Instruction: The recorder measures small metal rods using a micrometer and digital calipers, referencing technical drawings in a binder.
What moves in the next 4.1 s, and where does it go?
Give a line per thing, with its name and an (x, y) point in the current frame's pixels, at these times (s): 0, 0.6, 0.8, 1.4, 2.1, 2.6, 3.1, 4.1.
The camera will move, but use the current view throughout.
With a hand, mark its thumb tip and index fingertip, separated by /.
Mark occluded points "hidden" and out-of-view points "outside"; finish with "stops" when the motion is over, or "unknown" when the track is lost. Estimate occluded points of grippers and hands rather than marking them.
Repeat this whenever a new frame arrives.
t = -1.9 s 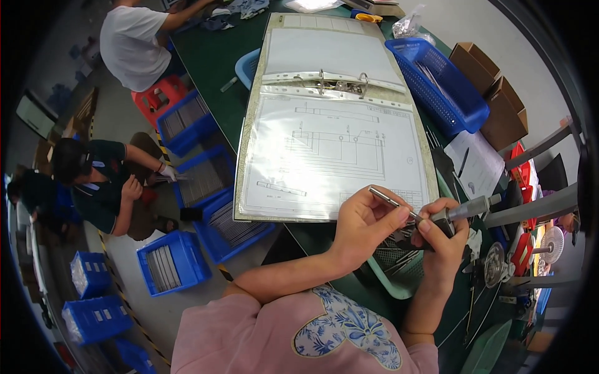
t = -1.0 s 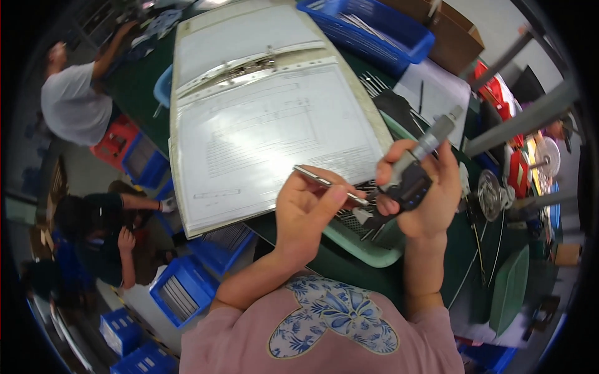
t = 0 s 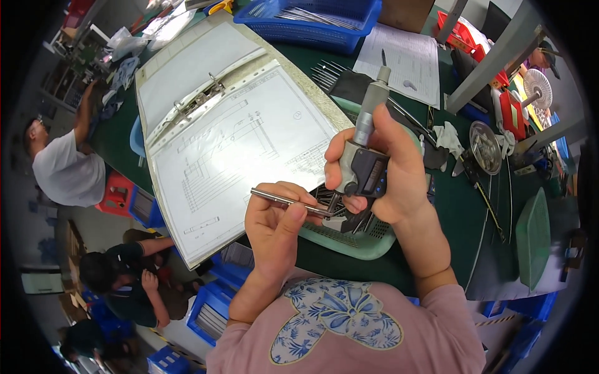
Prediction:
right hand: (387, 106)/(330, 154) (381, 105)/(325, 150) (380, 104)/(326, 151) (379, 106)/(320, 154) (373, 111)/(324, 153) (381, 108)/(322, 152) (379, 106)/(322, 153) (384, 108)/(322, 154)

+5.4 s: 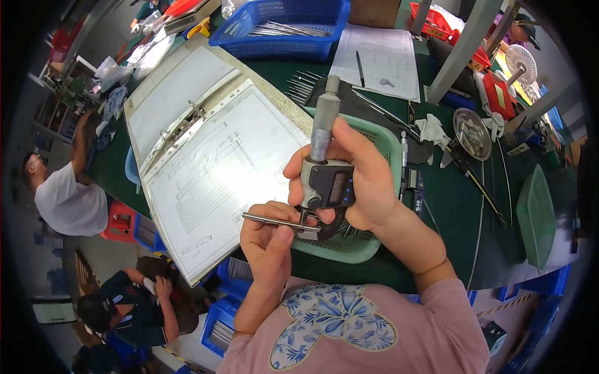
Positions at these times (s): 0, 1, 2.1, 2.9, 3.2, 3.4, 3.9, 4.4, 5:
small metal rod: (281, 223) (300, 209) (298, 211) (288, 218) (282, 219) (281, 220) (293, 216) (297, 214) (282, 220)
digital micrometer: (327, 181) (340, 170) (338, 174) (329, 176) (334, 175) (334, 175) (348, 170) (354, 168) (333, 177)
left hand: (287, 228)/(283, 216) (307, 216)/(304, 205) (306, 217)/(301, 206) (294, 223)/(293, 212) (287, 224)/(286, 210) (287, 224)/(284, 209) (302, 224)/(301, 210) (305, 222)/(304, 209) (293, 228)/(289, 212)
right hand: (346, 115)/(291, 169) (364, 111)/(313, 157) (361, 115)/(311, 159) (349, 113)/(295, 163) (348, 116)/(296, 164) (349, 113)/(296, 162) (368, 106)/(319, 154) (368, 109)/(318, 150) (354, 113)/(301, 163)

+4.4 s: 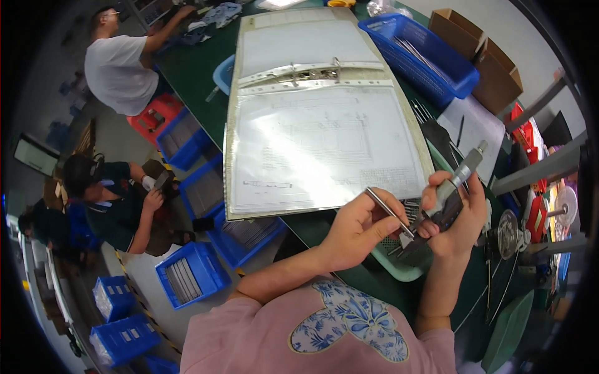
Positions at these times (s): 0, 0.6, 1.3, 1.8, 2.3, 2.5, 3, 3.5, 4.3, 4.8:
small metal rod: (390, 212) (376, 210) (375, 196) (381, 198) (382, 198) (382, 199) (385, 197) stops
digital micrometer: (446, 202) (424, 201) (427, 196) (433, 196) (434, 196) (434, 195) (438, 194) stops
left hand: (394, 222)/(398, 211) (382, 222)/(383, 206) (383, 215)/(384, 199) (390, 216)/(392, 201) (390, 212)/(392, 201) (390, 212)/(392, 200) (395, 211)/(395, 201) unknown
right hand: (475, 168)/(433, 174) (469, 165)/(421, 175) (468, 165)/(419, 170) (466, 164)/(424, 171) (464, 166)/(426, 171) (464, 166)/(425, 171) (457, 170)/(427, 170) (459, 171)/(426, 170) unknown

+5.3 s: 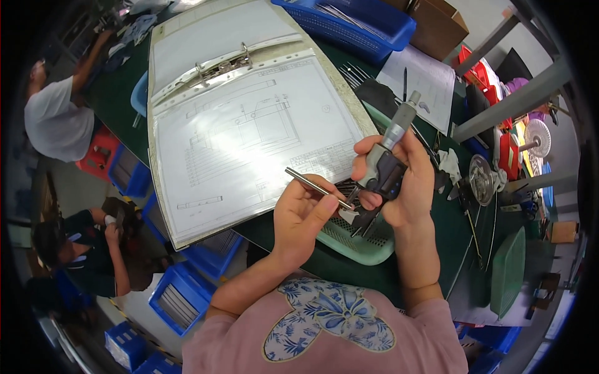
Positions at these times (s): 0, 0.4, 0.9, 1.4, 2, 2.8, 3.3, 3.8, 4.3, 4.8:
small metal rod: (319, 189) (304, 189) (259, 188) (299, 190) (317, 191) (322, 193) (334, 217) (328, 230) (337, 233) (333, 230)
digital micrometer: (383, 169) (361, 170) (425, 186) (404, 212) hidden hidden hidden hidden hidden hidden
digital calipers: (465, 202) (465, 202) (465, 202) (465, 202) (472, 195) (483, 195) (472, 178) (362, 181) (366, 185) (356, 185)
left hand: (331, 199)/(331, 186) (318, 198)/(318, 180) (252, 188)/(259, 167) (301, 191)/(300, 178) (318, 205)/(318, 184) (319, 204)/(320, 184) (319, 218)/(317, 205) (305, 230)/(298, 219) (312, 232)/(303, 225) (308, 233)/(299, 224)
right hand: (413, 125)/(361, 145) (402, 124)/(354, 151) (454, 172)/(437, 165) (442, 221)/(446, 224) (467, 208)/(474, 202) (480, 210)/(490, 195) (468, 197)/(484, 172) (382, 198)/(402, 159) (383, 200)/(404, 173) (376, 202)/(401, 185)

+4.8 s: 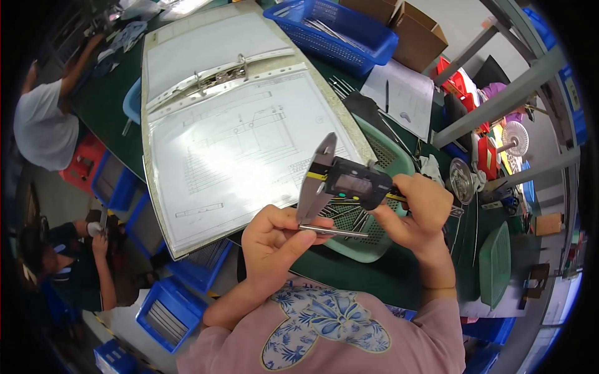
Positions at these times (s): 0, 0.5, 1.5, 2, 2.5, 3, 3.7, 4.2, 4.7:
small metal rod: (333, 231) (332, 230) (328, 231) (340, 232) (327, 232) (333, 235) (334, 232) (334, 234) (297, 220)
digital calipers: (358, 183) (354, 183) (352, 181) (382, 168) (368, 172) (362, 181) (357, 184) (356, 182) (393, 191)
left hand: (308, 235)/(299, 226) (307, 232)/(296, 225) (306, 234)/(297, 226) (319, 232)/(313, 222) (302, 231)/(294, 225) (307, 234)/(302, 225) (310, 235)/(302, 227) (308, 233)/(296, 225) (266, 217)/(262, 205)
right hand: (371, 202)/(394, 185) (370, 203)/(395, 184) (367, 199)/(388, 179) (383, 196)/(399, 173) (384, 195)/(404, 178) (376, 202)/(388, 176) (371, 205)/(393, 187) (374, 204)/(391, 182) (399, 209)/(416, 188)

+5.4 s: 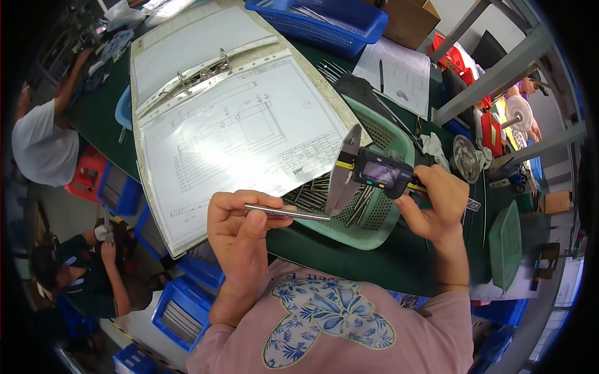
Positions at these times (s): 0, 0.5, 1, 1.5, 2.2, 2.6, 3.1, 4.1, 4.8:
small metal rod: (287, 212) (283, 216) (306, 215) (307, 212) (311, 206) (308, 205) (305, 206) (313, 205) (327, 211)
digital calipers: (382, 173) (371, 176) (413, 158) (399, 155) (388, 159) (381, 162) (373, 163) (386, 160) (372, 155)
left hand: (256, 211)/(250, 197) (252, 214)/(247, 202) (285, 214)/(278, 204) (287, 212)/(281, 201) (296, 205)/(291, 196) (292, 203)/(287, 196) (289, 206)/(283, 198) (300, 205)/(293, 199) (307, 213)/(302, 200)
right hand: (395, 195)/(416, 174) (390, 196)/(408, 175) (418, 184)/(434, 171) (409, 178)/(425, 166) (399, 182)/(410, 168) (390, 182)/(402, 167) (384, 185)/(398, 171) (393, 183)/(405, 168) (380, 179)/(388, 146)

